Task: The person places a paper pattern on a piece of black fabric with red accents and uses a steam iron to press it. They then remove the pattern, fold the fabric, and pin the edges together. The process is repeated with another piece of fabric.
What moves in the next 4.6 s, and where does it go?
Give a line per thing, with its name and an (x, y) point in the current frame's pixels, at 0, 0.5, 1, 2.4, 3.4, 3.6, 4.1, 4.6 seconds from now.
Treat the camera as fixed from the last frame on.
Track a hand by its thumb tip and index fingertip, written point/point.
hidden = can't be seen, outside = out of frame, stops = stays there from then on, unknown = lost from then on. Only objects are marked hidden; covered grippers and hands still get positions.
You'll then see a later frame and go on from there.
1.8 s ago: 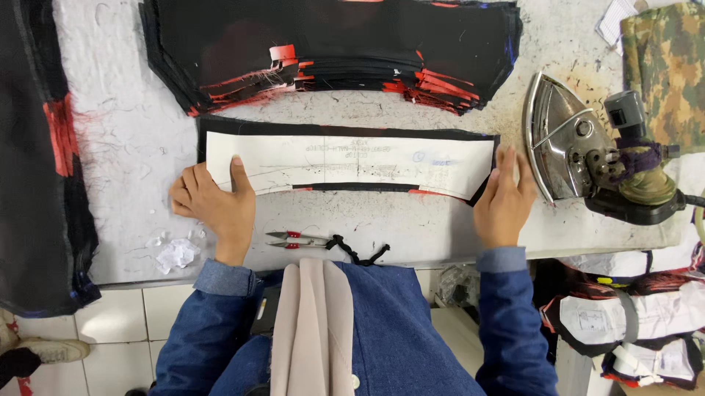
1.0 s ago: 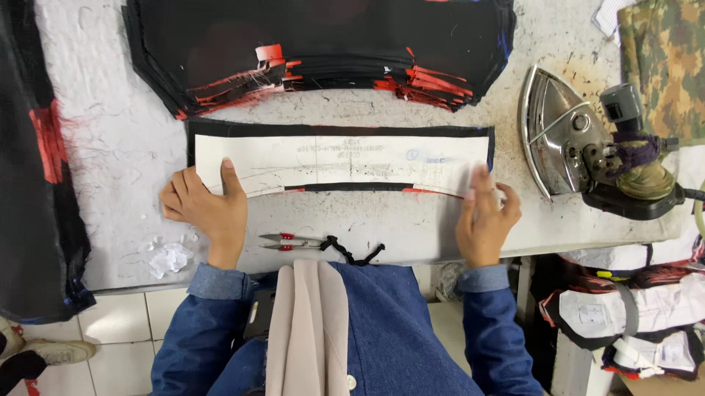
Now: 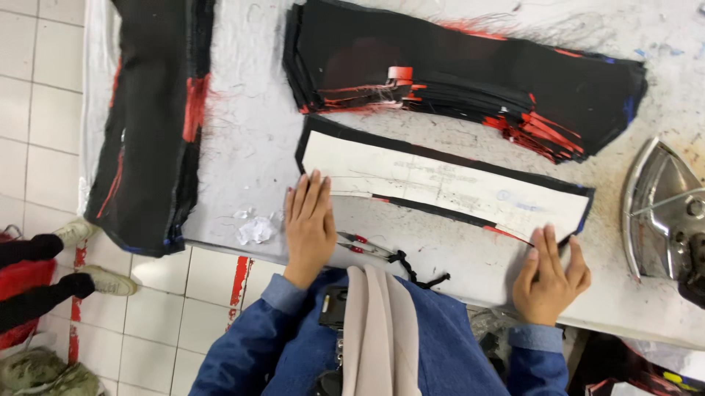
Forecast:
red and silver thread snips: (366, 245) (366, 245) (366, 245) (495, 254) (493, 246) (493, 247) (447, 244) (373, 218)
left hand: (327, 204)/(329, 178) (311, 214)/(319, 176) (311, 205)/(325, 184) (502, 223)/(515, 217) (491, 221)/(499, 229) (490, 222)/(498, 229) (442, 186)/(452, 187) (373, 189)/(391, 153)
right hand: (536, 251)/(539, 230) (536, 250)/(537, 231) (379, 264)/(386, 235) (513, 237)/(482, 249) (509, 227)/(483, 238) (508, 227)/(484, 238) (466, 238)/(437, 253) (380, 211)/(366, 234)

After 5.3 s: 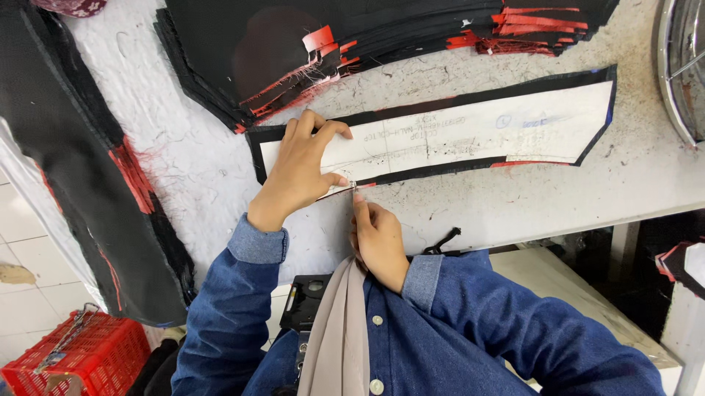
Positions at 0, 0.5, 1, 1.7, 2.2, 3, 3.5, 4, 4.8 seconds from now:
red and silver thread snips: (356, 205) (358, 205) (358, 207) (392, 236) stops
steel steam iron: hidden hidden hidden hidden hidden outside (575, 187) (551, 175) (520, 186)
left hand: (347, 185)/(348, 137) (347, 184)/(347, 136) (347, 186)/(348, 139) (464, 178)/(472, 168) (475, 167)/(472, 158) (477, 161)/(464, 149) (472, 149)/(470, 143) (425, 178)/(410, 149) (416, 152)/(409, 146)
right hand: (357, 197)/(352, 225) (358, 195)/(356, 225) (360, 195)/(355, 223) (512, 179)/(512, 165) (509, 164)/(503, 153) outside (545, 220)/(548, 188) (520, 181)/(556, 153) (485, 214)/(504, 184)

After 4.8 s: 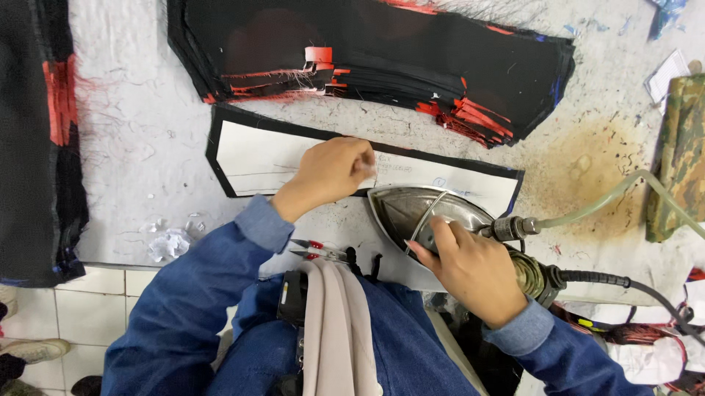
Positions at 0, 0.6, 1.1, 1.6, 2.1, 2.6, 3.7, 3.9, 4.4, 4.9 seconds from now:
white paper collar pattern: (372, 169) (372, 169) (372, 169) (372, 169) (372, 169) (372, 169) (372, 169) (372, 169) (380, 164) (406, 267)
black and red fabric piece: (377, 146) (377, 146) (377, 146) (377, 146) (377, 146) (377, 146) (377, 146) (377, 146) (369, 179) (372, 164)
steel steam iron: (446, 229) (461, 205) (416, 219) (437, 206) (384, 216) (358, 185) (612, 205) stops
left hand: (372, 175)/(367, 168) (349, 193)/(344, 166) (329, 171)/(330, 166) (315, 191)/(304, 166) (301, 181)/(295, 162) (239, 195)/(211, 189) (248, 177)/(243, 163) (238, 190)/(234, 158) (234, 208)/(236, 160) (258, 186)/(250, 183)
right hand: (414, 243)/(436, 222) (457, 193)/(475, 184) (371, 238)/(398, 219) (414, 206)/(444, 194) (331, 241)/(355, 216) (289, 204)/(321, 189) (665, 164)/outside (458, 178)/(463, 162) (493, 181)/(497, 179) (481, 234)/(485, 217)

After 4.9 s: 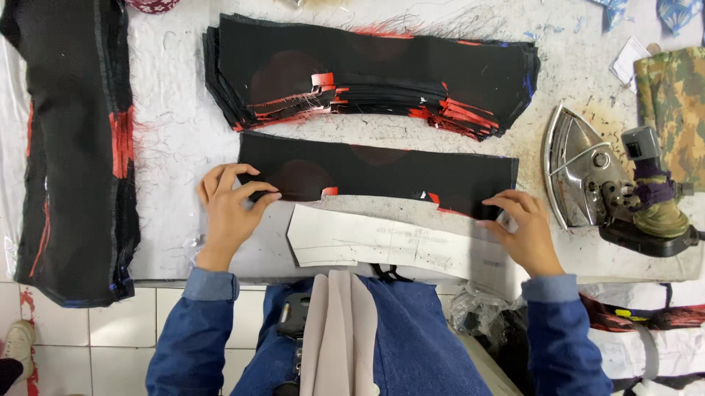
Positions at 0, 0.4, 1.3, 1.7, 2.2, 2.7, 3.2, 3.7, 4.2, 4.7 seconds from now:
black and red fabric piece: (377, 173) (382, 194) (372, 215) (369, 210) (364, 210) (365, 208) (365, 208) (366, 209) (371, 209) (384, 29)
left hand: (278, 195)/(272, 193) (218, 174)/(228, 187) (346, 181)/(337, 181) (348, 177)/(323, 175) (288, 161)/(274, 153) (317, 171)/(318, 160) (338, 178)/(341, 174) (330, 174)/(326, 164) (278, 184)/(268, 153) (212, 78)/(234, 38)
right hand: (485, 220)/(485, 204) (538, 211)/(533, 215) (428, 197)/(435, 200) (429, 210)/(427, 191) (439, 211)/(444, 185) (451, 217)/(460, 189) (441, 211)/(440, 191) (416, 194)/(425, 186) (472, 196)/(473, 189) (537, 70)/(533, 53)

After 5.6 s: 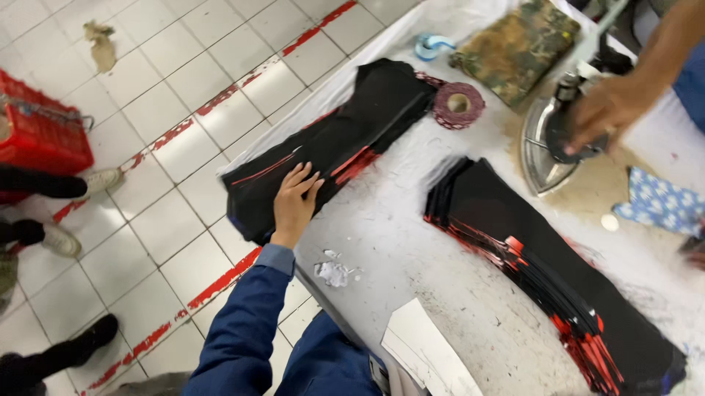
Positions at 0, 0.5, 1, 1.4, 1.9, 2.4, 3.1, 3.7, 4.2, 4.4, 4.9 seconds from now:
black and red fabric piece: (325, 148) (319, 150) (325, 150) (464, 360) (469, 362) outside outside outside outside outside (481, 393)
left hand: (322, 182)/(318, 173) (300, 176)/(302, 176) (297, 168)/(301, 177) (485, 349)/(461, 343) (469, 355)/(461, 351) outside outside outside outside outside outside

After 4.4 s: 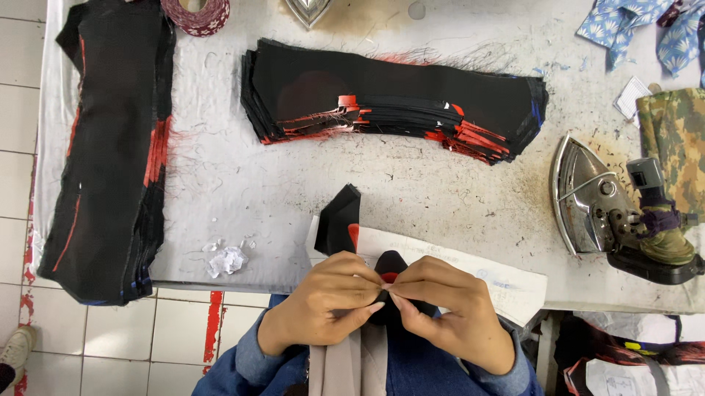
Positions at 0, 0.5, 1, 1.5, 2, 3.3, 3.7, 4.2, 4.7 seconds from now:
black and red fabric piece: (380, 270) (367, 254) (367, 249) (363, 250) (363, 249) (337, 252) (343, 260) stops
left hand: (380, 300)/(376, 307) (373, 279)/(378, 277) (374, 281)/(381, 275) (370, 283)/(379, 286) (373, 286)/(380, 287) (363, 260)/(371, 248) (383, 278)/(385, 261) (376, 282)/(366, 245) (379, 287)/(372, 257)
right hand: (393, 300)/(388, 292) (390, 284)/(383, 271) (385, 288)/(382, 274) (385, 284)/(382, 276) (385, 288)/(379, 278) (392, 264)/(382, 262) (395, 264)/(395, 272) (387, 288)/(384, 274) (392, 293)/(384, 281)

